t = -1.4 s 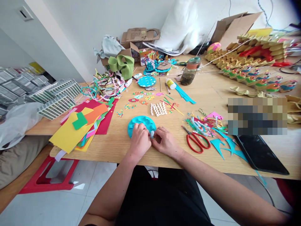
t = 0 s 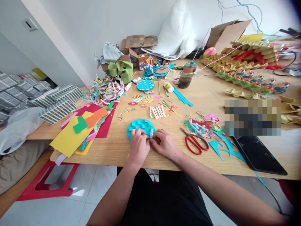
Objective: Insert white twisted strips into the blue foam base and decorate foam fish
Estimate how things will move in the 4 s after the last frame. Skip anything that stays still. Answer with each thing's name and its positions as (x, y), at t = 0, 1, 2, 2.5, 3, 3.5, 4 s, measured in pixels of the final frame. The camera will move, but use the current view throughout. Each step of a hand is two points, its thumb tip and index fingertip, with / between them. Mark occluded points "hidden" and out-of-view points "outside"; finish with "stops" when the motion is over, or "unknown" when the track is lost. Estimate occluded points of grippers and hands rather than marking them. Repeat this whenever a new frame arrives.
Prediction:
white twisted strip: hidden hidden hidden hidden hidden (154, 124) (137, 149)
left hand: (148, 139)/(150, 139) (149, 139)/(149, 139) (132, 140)/(129, 134) (130, 141)/(129, 135) (130, 141)/(130, 136) (132, 144)/(132, 139) (136, 148)/(137, 150)
right hand: (152, 140)/(153, 142) (152, 138)/(151, 139) (164, 111)/(164, 113) (162, 109)/(164, 110) (165, 111)/(166, 112) (153, 128)/(157, 133) (142, 160)/(143, 161)

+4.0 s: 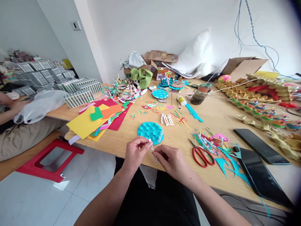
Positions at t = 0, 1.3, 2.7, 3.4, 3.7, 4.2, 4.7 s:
white twisted strip: (151, 144) (146, 139) (143, 132) (149, 135) (150, 136) (149, 135) (152, 139)
left hand: (152, 143)/(151, 145) (151, 146)/(151, 146) (149, 141)/(146, 140) (150, 140)/(149, 140) (151, 140)/(150, 140) (149, 139)/(148, 140) (150, 144)/(151, 145)
right hand: (154, 154)/(154, 157) (150, 154)/(149, 154) (160, 149)/(159, 152) (160, 150)/(159, 154) (160, 151)/(159, 155) (161, 150)/(159, 154) (151, 144)/(150, 146)

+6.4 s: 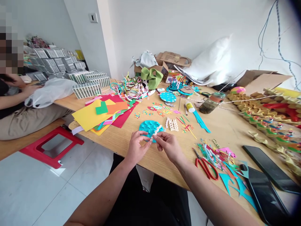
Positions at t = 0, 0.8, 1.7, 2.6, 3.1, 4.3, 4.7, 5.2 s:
white twisted strip: (157, 131) (157, 130) (153, 134) (152, 134) stops
left hand: (151, 141)/(151, 141) (148, 143)/(149, 140) (147, 147)/(151, 147) (147, 147)/(151, 148) (147, 147)/(151, 148) (154, 130)/(154, 130) stops

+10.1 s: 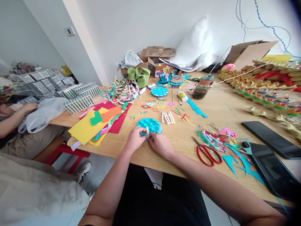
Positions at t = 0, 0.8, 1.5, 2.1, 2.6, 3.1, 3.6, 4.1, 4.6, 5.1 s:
left hand: (148, 136)/(148, 133) (146, 138)/(147, 137) (146, 137)/(148, 139) (147, 138)/(148, 139) (147, 138)/(146, 139) (146, 136)/(147, 137) (146, 136)/(147, 137) (148, 138)/(148, 132) (147, 129)/(147, 129) (146, 128)/(147, 129)
right hand: (150, 138)/(150, 140) (150, 137)/(150, 136) (150, 138)/(150, 139) (149, 137)/(150, 139) (148, 136)/(149, 139) (148, 136)/(148, 137) (147, 136)/(148, 137) (159, 126)/(159, 129) (164, 120)/(161, 125) (159, 124)/(157, 126)

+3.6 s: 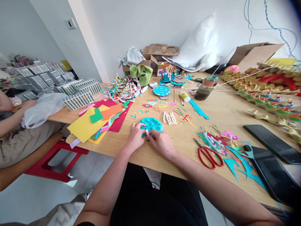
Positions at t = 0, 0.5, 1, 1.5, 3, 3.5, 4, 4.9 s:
left hand: (147, 136)/(148, 136) (149, 138)/(149, 131) (149, 129)/(149, 129) (148, 128)/(148, 129) (149, 137)/(148, 134) (148, 137)/(148, 136) (147, 136)/(147, 136) (148, 128)/(148, 128)
right hand: (148, 136)/(149, 137) (162, 127)/(161, 129) (167, 120)/(163, 125) (161, 124)/(159, 126) (157, 136)/(159, 136) (158, 136)/(159, 137) (158, 136)/(160, 138) (160, 127)/(159, 127)

